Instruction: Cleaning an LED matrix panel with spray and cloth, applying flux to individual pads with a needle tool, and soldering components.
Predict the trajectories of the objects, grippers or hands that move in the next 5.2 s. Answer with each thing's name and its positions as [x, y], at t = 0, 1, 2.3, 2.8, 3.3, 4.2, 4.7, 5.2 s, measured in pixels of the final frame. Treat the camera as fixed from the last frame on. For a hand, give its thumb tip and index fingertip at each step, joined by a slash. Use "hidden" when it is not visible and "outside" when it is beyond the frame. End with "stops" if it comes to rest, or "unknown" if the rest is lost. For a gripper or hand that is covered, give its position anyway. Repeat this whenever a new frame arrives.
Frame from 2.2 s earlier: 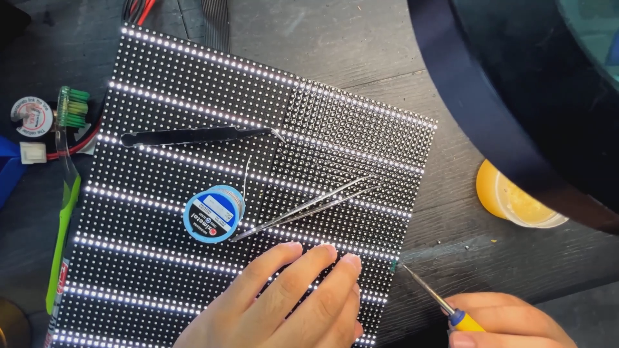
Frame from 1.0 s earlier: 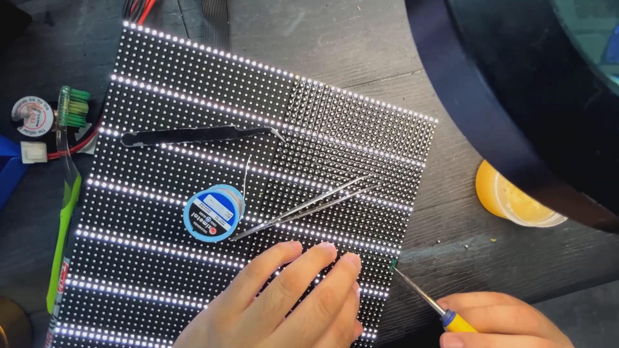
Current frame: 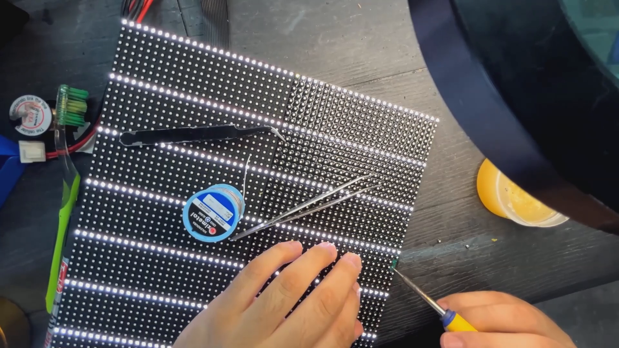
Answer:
yellow and blue soldering iron: [458, 325] outside hidden hidden hidden outside hidden hidden
right hand: outside/[449, 342] outside outside outside outside outside outside outside

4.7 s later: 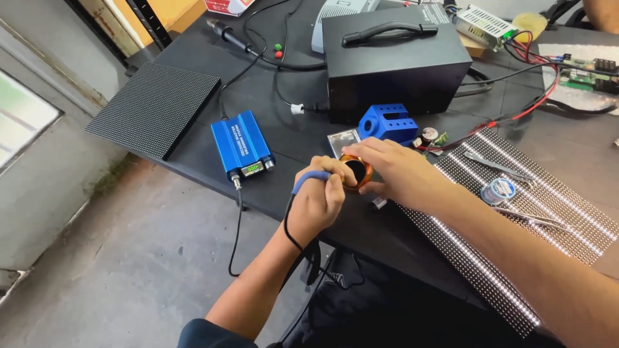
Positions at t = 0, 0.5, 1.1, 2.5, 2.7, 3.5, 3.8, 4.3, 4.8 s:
yellow and blue soldering iron: [330, 175] [333, 177] [335, 183] [368, 211] [404, 234] [444, 273] [463, 239] [608, 217] outside
left hand: [336, 174]/[342, 173] [329, 172]/[345, 175] [340, 181]/[347, 179] [341, 275]/[339, 260] [378, 294]/[381, 284] [430, 313]/[451, 304] [450, 265]/[461, 262] [565, 241]/[580, 210] outside
right hand: [365, 193]/[345, 152] [362, 193]/[345, 154] [365, 195]/[346, 154] [393, 185]/[386, 163] [442, 220]/[394, 208] outside outside outside outside

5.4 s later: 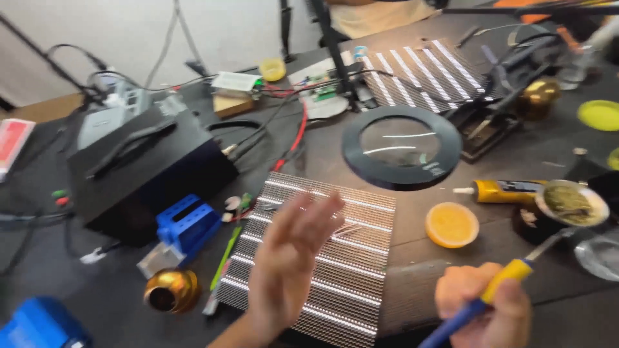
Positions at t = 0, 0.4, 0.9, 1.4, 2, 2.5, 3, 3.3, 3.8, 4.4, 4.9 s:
yellow and blue soldering iron: [507, 277] [479, 266] [472, 268] [463, 270] [426, 275] [409, 270] [439, 262] [465, 244] [505, 248] [499, 239] [498, 239]
silver tweezers: [340, 231] [340, 231] [340, 231] [340, 231] [340, 231] [340, 231] [340, 231] [343, 239] [387, 245] [399, 268] [401, 268]
left hand: [299, 262]/[320, 203] [269, 225]/[291, 182] [306, 241]/[304, 195] [327, 251]/[320, 237] [399, 336]/[400, 321] [382, 302]/[402, 299] [345, 236]/[343, 229] [338, 233]/[334, 233] [407, 236]/[400, 234] [415, 249]/[411, 243] [416, 249]/[411, 245]
right hand: [506, 283]/[469, 297] [479, 266]/[451, 287] [471, 268]/[440, 291] [463, 271]/[437, 293] [431, 277]/[400, 296] [402, 311]/[410, 296] [445, 283]/[452, 279] [463, 265]/[464, 263] [482, 263]/[492, 265] [477, 258]/[484, 257] [474, 257]/[475, 257]

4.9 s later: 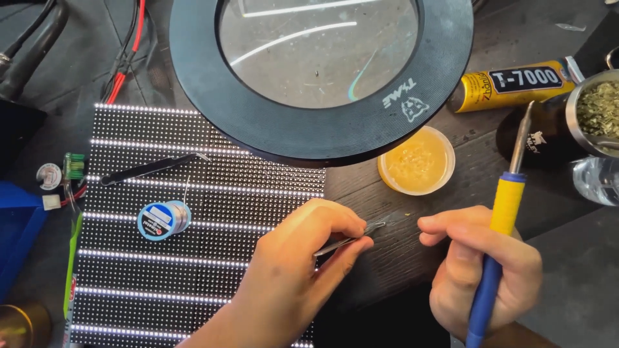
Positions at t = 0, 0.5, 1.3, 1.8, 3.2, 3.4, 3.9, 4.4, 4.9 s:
yellow and blue soldering iron: [506, 206] [447, 213] [437, 201] hidden [431, 232] [424, 229] [432, 227] [426, 223] [423, 224]
silver tweezers: [343, 242] [315, 239] outside outside [264, 317] [295, 289] [340, 271] [292, 296] [295, 298]
left hand: [365, 244]/[357, 236] [344, 244]/[334, 237] outside outside outside/[315, 334] [311, 305]/[316, 291] [332, 287]/[325, 272] [327, 289]/[322, 288] [325, 290]/[327, 288]
right hand: [463, 240]/[462, 234] [373, 258]/[402, 240] [380, 232]/[375, 219] unknown

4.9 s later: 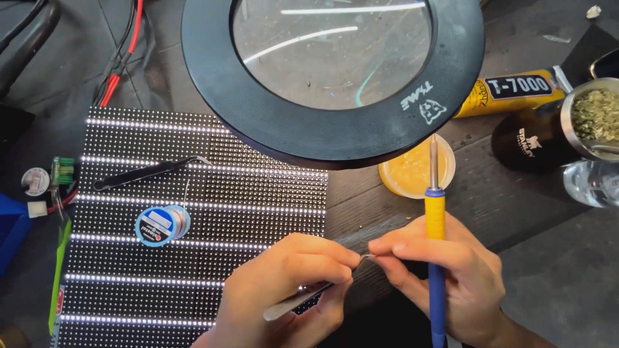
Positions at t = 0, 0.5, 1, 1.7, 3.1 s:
yellow and blue soldering iron: [435, 218] [435, 219] [438, 221] [464, 248] [492, 290]
black mate cup with metal straw: [561, 130] [561, 130] [561, 130] [561, 130] outside
right hand: [382, 263]/[401, 249] [382, 265]/[401, 251] [381, 264]/[402, 253] [425, 282]/[449, 297] [472, 325]/outside

